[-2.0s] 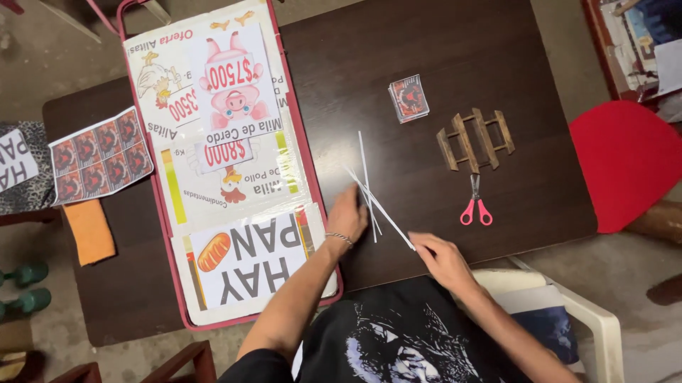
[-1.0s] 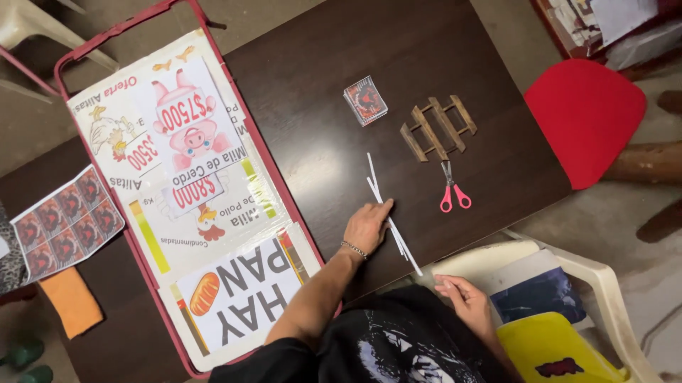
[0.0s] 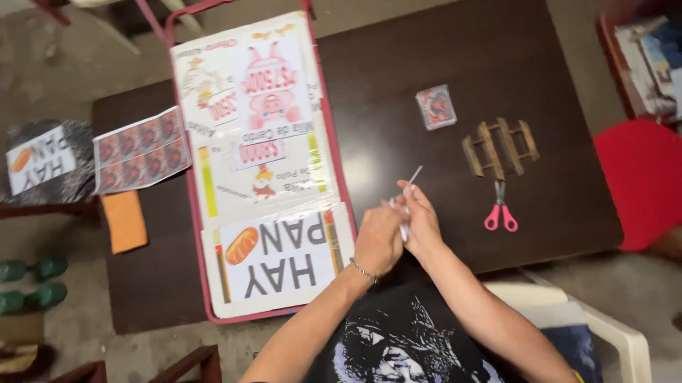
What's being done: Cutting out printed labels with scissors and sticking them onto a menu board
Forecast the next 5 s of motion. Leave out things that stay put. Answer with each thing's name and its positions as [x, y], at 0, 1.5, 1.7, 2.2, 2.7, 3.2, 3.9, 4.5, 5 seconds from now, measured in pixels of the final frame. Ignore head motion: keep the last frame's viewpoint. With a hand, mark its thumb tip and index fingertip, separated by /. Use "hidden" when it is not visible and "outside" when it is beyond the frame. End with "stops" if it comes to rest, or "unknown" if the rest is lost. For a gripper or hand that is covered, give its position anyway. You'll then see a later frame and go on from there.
bunch of white paper strips: [404, 213] [239, 263] [258, 284] [343, 264] [389, 239] [454, 221] [460, 211] [465, 203] [509, 124]
left hand: [399, 220]/[409, 221] [234, 211]/[236, 231] [252, 220]/[274, 223] [334, 218]/[344, 216] [388, 214]/[367, 236] [462, 207]/[462, 197] [471, 184]/[453, 186] [487, 221]/[464, 189] [397, 270]/[390, 242]
right hand: [407, 188]/[398, 180] [242, 248]/[221, 227] [248, 244]/[226, 229] [315, 219]/[282, 218] [400, 229]/[395, 245] [440, 211]/[418, 222] [485, 183]/[452, 183] [486, 166]/[475, 163] [528, 88]/[528, 114]

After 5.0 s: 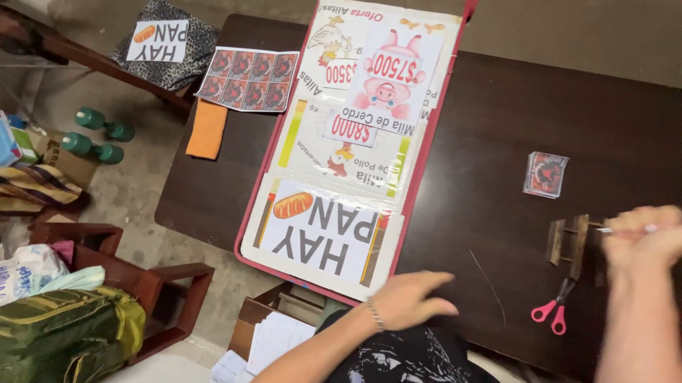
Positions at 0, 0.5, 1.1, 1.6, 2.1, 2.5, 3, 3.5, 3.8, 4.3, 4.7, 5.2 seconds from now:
bunch of white paper strips: [629, 229] [587, 176] hidden hidden hidden hidden hidden hidden hidden hidden hidden hidden
pig sign 'Mila de Cerdo $7500': [392, 79] [392, 79] [393, 76] [415, 61] [420, 58] stops
left hand: [453, 312]/[451, 279] [334, 223]/[331, 212] [350, 93]/[338, 87] [370, 64]/[361, 72] [354, 117]/[349, 115] [363, 133]/[369, 124] [364, 135]/[366, 136] [365, 139]/[365, 140] [366, 136]/[365, 137] [365, 132]/[364, 132] stops
right hand: [675, 205]/[659, 231] [554, 180]/[571, 178] [426, 174]/[441, 163] stops

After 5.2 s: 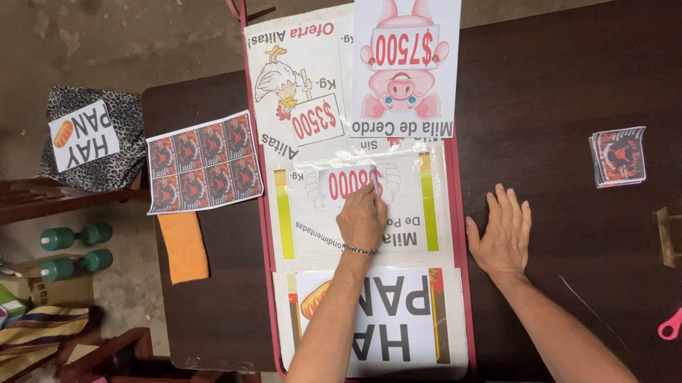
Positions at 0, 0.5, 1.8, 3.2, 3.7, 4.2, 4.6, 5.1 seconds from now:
$8000 price label: [351, 183] [351, 183] [345, 184] [330, 189] [328, 189] [345, 185] stops
left hand: [375, 196]/[376, 197] [382, 197]/[379, 196] [365, 194]/[367, 202] [341, 201]/[344, 205] [340, 200]/[343, 204] [345, 196]/[347, 197] [313, 187]/[302, 177] [319, 178]/[320, 181]
right hand: [468, 219]/[489, 196] [468, 218]/[490, 195] [469, 219]/[490, 197] [381, 172]/[389, 175] [385, 169]/[391, 175] [390, 201]/[379, 201] [369, 195]/[383, 191] [359, 197]/[360, 195]

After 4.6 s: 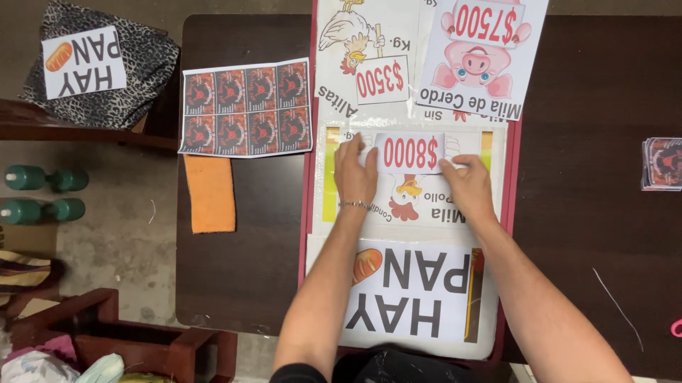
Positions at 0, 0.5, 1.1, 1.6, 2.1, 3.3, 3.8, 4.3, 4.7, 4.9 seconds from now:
left hand: [376, 151]/[364, 139] [378, 143]/[378, 147] [383, 142]/[381, 145] [385, 143]/[382, 144] [381, 164]/[378, 160] [386, 145]/[392, 146] [385, 153]/[389, 145] [401, 160]/[396, 163] [403, 161]/[398, 165] [404, 164]/[401, 168]
right hand: [438, 165]/[448, 165] [425, 167]/[424, 166] [429, 167]/[427, 169] [432, 167]/[431, 170] [433, 167]/[431, 168] [437, 161]/[440, 174] [433, 166]/[440, 176] [435, 165]/[442, 175] [435, 163]/[443, 175] [435, 165]/[437, 171]

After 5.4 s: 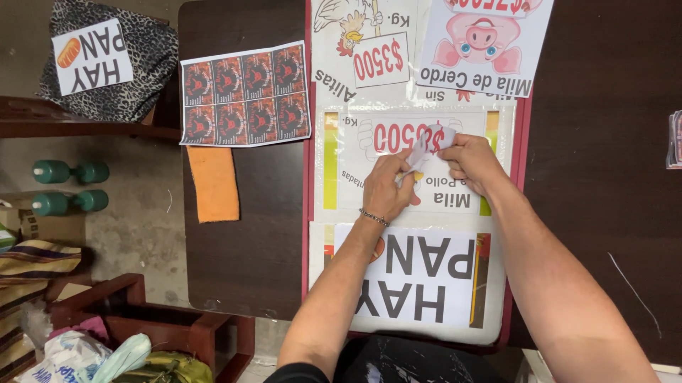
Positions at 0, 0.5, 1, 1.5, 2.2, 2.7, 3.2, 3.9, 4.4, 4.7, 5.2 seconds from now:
$8000 price label: [427, 146] [422, 139] [435, 146] [471, 223] [545, 311] [584, 306] [595, 343] [550, 314] [601, 246] [573, 200] [573, 200]
small piece of clear tape: hidden hidden hidden hidden hidden hidden hidden [483, 307] [462, 261] [472, 240] hidden
left hand: [410, 172]/[406, 171] [400, 157]/[398, 163] [411, 171]/[409, 178] [434, 232]/[431, 235] [528, 329]/[518, 325] [579, 369]/[569, 354] [571, 375]/[565, 366] [478, 305]/[489, 311] [462, 269]/[459, 260] [472, 260]/[469, 237] [476, 249]/[475, 209]
right hand: [438, 155]/[438, 148] [439, 148]/[443, 147] [445, 145]/[451, 144] [500, 229]/[512, 242] [539, 333]/[521, 328] [563, 342]/[548, 339] [560, 354]/[550, 365] [532, 346]/[525, 356] [589, 279]/[584, 280] [558, 283]/[542, 285] [516, 279]/[510, 273]

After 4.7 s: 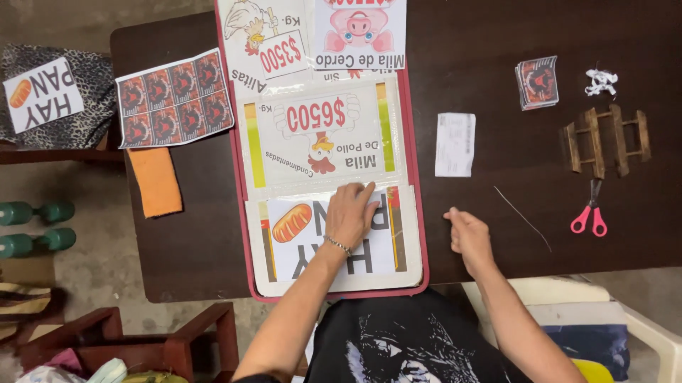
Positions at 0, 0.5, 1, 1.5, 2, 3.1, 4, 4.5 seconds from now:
small piece of clear tape: [376, 186] hidden hidden hidden hidden [377, 187] [383, 209] [373, 197]
left hand: [378, 202]/[374, 184] [383, 195]/[378, 161] [386, 197]/[378, 160] [385, 195]/[374, 159] [359, 173]/[352, 160] [373, 190]/[373, 178] [380, 211]/[372, 188] [367, 195]/[353, 178]
right hand: [454, 212]/[445, 218] [418, 214]/[414, 210] [392, 190]/[382, 169] [390, 187]/[380, 168] [397, 170]/[396, 152] [383, 186]/[376, 186] [391, 211]/[385, 208] [393, 199]/[389, 200]

